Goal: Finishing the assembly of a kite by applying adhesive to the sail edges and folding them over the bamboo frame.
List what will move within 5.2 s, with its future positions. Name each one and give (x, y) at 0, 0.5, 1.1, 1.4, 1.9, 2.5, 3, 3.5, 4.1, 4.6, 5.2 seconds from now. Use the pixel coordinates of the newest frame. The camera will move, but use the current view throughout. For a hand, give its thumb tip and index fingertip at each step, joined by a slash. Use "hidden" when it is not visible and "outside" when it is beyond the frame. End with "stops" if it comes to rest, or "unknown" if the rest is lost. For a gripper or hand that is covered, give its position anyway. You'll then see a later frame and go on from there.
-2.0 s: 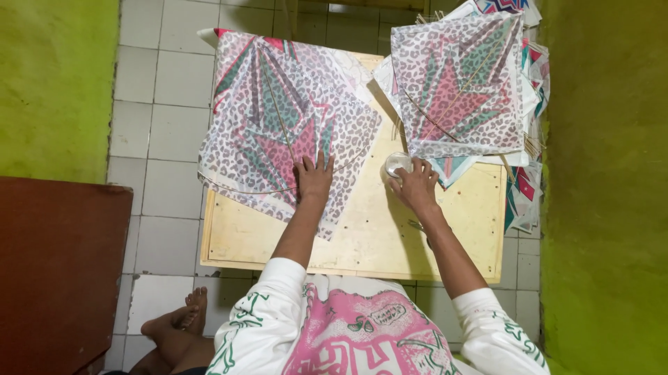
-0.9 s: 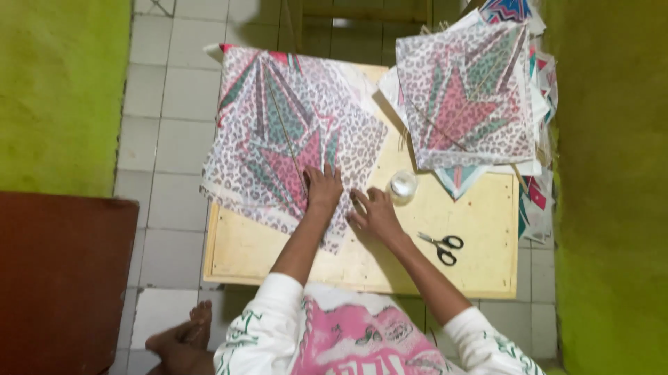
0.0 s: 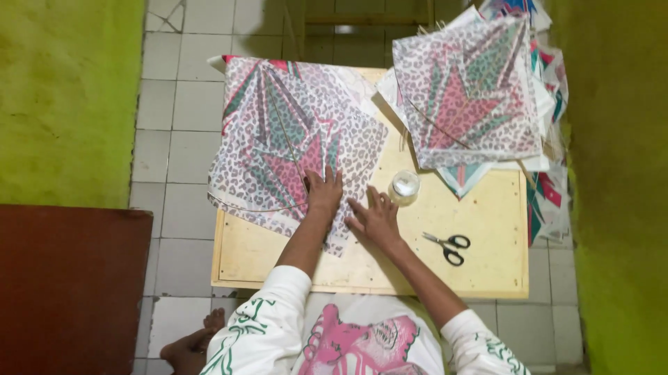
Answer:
left hand: (335, 193)/(341, 173) (335, 195)/(340, 176) (334, 188)/(340, 177) (338, 189)/(343, 174) (327, 189)/(338, 173) (321, 192)/(336, 175) (321, 193)/(336, 176) (321, 194)/(337, 174) (320, 197)/(336, 175) (317, 208)/(335, 172) (319, 197)/(336, 174)
right hand: (347, 220)/(351, 202) (347, 221)/(350, 199) (350, 215)/(355, 196) (350, 222)/(348, 204) (347, 217)/(347, 201) (341, 216)/(345, 198) (387, 201)/(399, 189) (390, 193)/(402, 194) (391, 194)/(404, 195) (392, 200)/(404, 191) (352, 205)/(362, 186)

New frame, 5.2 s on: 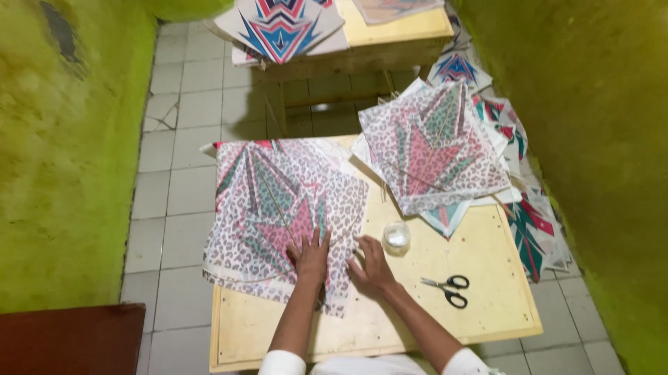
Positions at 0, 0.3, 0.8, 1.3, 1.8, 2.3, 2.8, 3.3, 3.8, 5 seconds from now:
left hand: (316, 256)/(329, 232) (317, 256)/(330, 232) (315, 263)/(330, 235) (315, 262)/(329, 235) (314, 262)/(328, 236) (314, 262)/(329, 236) (315, 262)/(329, 237) (317, 262)/(330, 237) (327, 254)/(342, 237) (324, 259)/(342, 239)
right hand: (348, 260)/(354, 240) (347, 258)/(352, 241) (345, 262)/(348, 254) (340, 275)/(341, 264) (341, 267)/(343, 255) (345, 262)/(348, 248) (345, 261)/(347, 249) (346, 256)/(347, 244) (387, 247)/(398, 232) (382, 247)/(391, 236)

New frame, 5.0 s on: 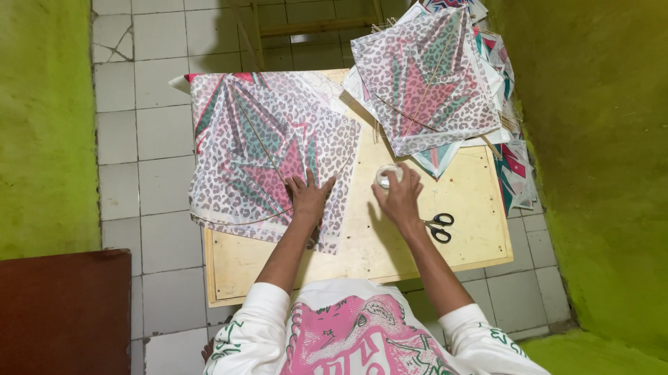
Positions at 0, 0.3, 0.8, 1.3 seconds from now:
right hand: (375, 186)/(384, 175) (340, 200)/(344, 180) (336, 199)/(342, 183) (335, 196)/(342, 181)

